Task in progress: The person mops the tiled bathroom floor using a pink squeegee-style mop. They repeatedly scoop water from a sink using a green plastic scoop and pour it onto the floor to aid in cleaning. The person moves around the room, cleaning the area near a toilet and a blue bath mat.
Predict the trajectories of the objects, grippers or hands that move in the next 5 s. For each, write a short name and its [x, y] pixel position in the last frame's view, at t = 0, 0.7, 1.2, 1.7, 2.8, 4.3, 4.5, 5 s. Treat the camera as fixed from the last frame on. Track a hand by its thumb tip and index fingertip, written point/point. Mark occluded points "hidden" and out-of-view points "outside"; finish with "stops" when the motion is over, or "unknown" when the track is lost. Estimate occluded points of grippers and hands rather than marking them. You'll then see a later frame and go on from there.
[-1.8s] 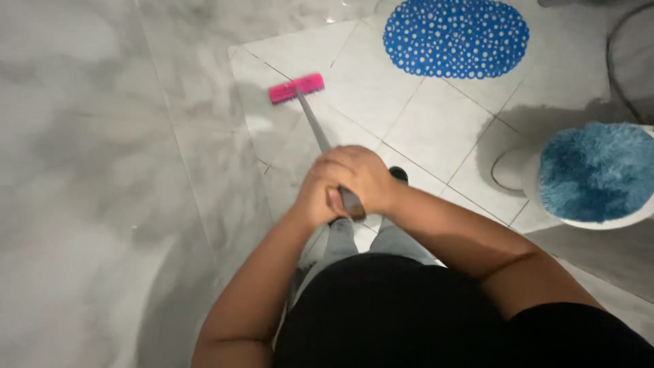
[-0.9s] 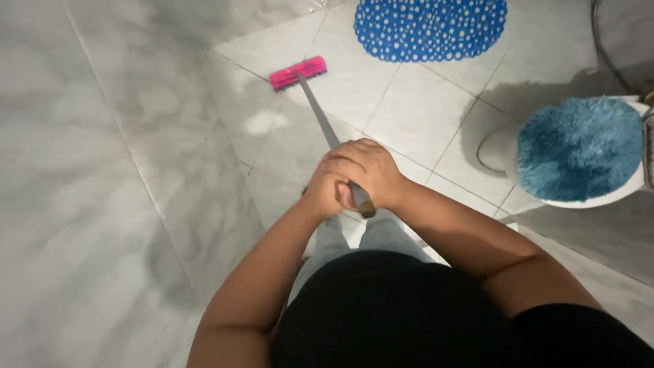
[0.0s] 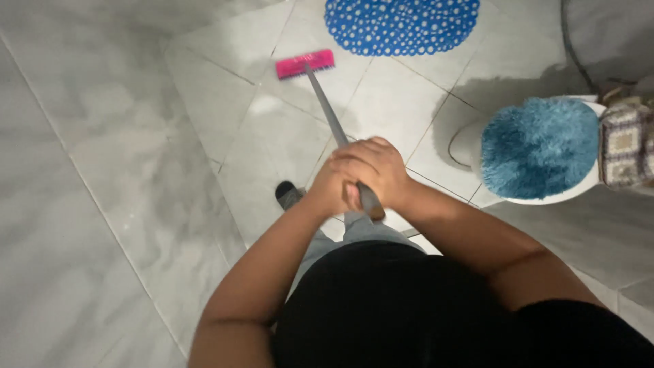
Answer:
pink mop with gray handle: [332, 121] [233, 116] [171, 149] [185, 157] [262, 179] [529, 93] [527, 97] [535, 57]
left hand: [365, 181]/[372, 166] [291, 181]/[297, 173] [248, 207]/[248, 185] [253, 193]/[257, 185] [311, 220]/[314, 205] [430, 152]/[445, 145] [442, 148]/[462, 146] [451, 96]/[470, 101]
right hand: [346, 177]/[335, 160] [255, 193]/[238, 181] [193, 224]/[174, 210] [195, 238]/[186, 228] [267, 247]/[260, 227] [503, 113]/[508, 100] [510, 107]/[518, 95] [566, 18]/[582, 4]

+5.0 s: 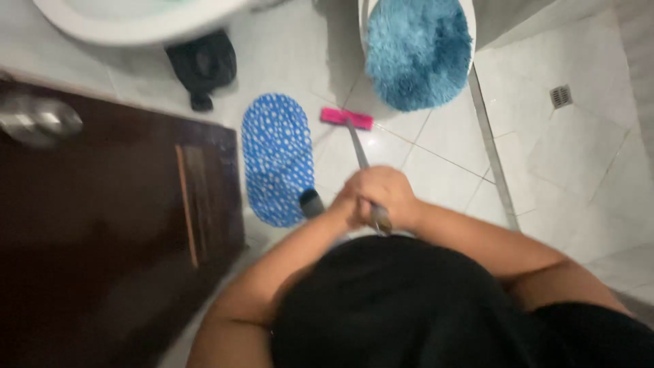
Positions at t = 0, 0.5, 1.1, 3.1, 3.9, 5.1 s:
pink mop with gray handle: [361, 155] [358, 164] [340, 181] [210, 52] [224, 52] [456, 214]
green plastic water scoop: hidden outside outside outside outside [477, 321]
left hand: [379, 193]/[381, 170] [376, 212]/[379, 199] [352, 210]/[359, 185] [218, 53]/outside [235, 52]/[236, 45] [481, 215]/[490, 223]
right hand: [358, 194]/[350, 189] [359, 218]/[351, 211] [322, 234]/[323, 221] outside outside [440, 311]/[435, 312]

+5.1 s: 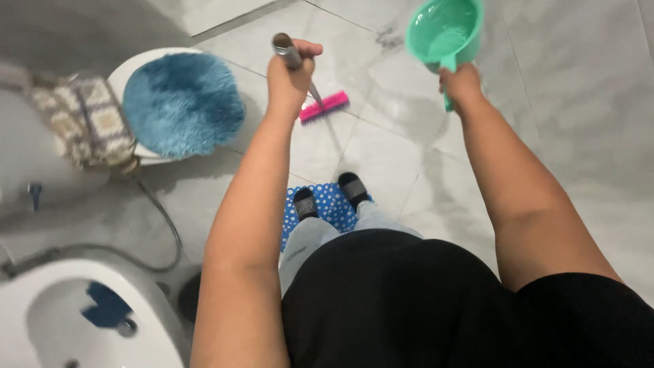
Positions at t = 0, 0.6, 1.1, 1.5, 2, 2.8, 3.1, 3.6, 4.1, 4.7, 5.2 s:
pink mop with gray handle: [312, 88] [364, 105] [413, 78] [409, 91] [446, 111] [453, 149] [376, 143] [280, 134] [252, 146] [206, 205] [226, 192]
green plastic water scoop: [446, 33] [433, 145] [494, 127] [501, 139] [486, 172] [513, 184] [427, 86] [253, 66] [177, 105] [49, 298] [97, 306]
left hand: [309, 61]/[317, 52] [369, 105]/[376, 105] [428, 44]/[432, 48] [416, 78]/[422, 79] [467, 103]/[464, 105] [461, 140]/[457, 139] [383, 142]/[401, 128] [296, 140]/[299, 111] [265, 132]/[235, 93] [115, 254]/[76, 268] [156, 190]/[81, 241]
right hand: [440, 70]/[443, 74] [421, 166]/[415, 169] [469, 127]/[471, 129] [489, 160]/[486, 159] [443, 187]/[455, 187] [455, 203]/[477, 202] [394, 152]/[418, 133] [301, 147]/[296, 77] [246, 163]/[218, 134] [186, 190]/[184, 184] [221, 184]/[225, 183]

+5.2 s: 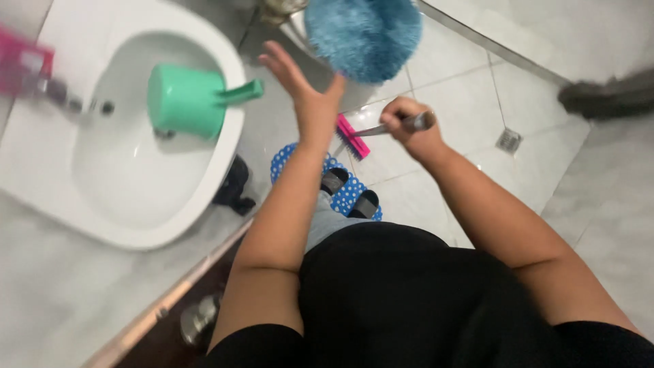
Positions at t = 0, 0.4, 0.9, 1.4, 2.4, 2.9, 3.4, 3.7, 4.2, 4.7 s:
pink mop with gray handle: [378, 130] [446, 138] [491, 182] [468, 187] [489, 153] [501, 146] [532, 113] [541, 149] [536, 169] [522, 209]
left hand: [333, 72]/[255, 46] [444, 164]/[475, 107] [465, 213]/[479, 198] [436, 227]/[460, 228] [485, 190]/[505, 190] [486, 185]/[513, 184] [512, 165]/[539, 161] [507, 195]/[539, 194] [513, 218]/[542, 214] [534, 270]/[557, 269]
right hand: [383, 121]/[386, 123] [460, 121]/[458, 129] [437, 190]/[444, 175] [390, 202]/[400, 187] [404, 157]/[410, 143] [414, 173]/[415, 160] [455, 158]/[462, 144] [458, 180]/[477, 161] [446, 200]/[459, 183] [444, 222]/[453, 210]

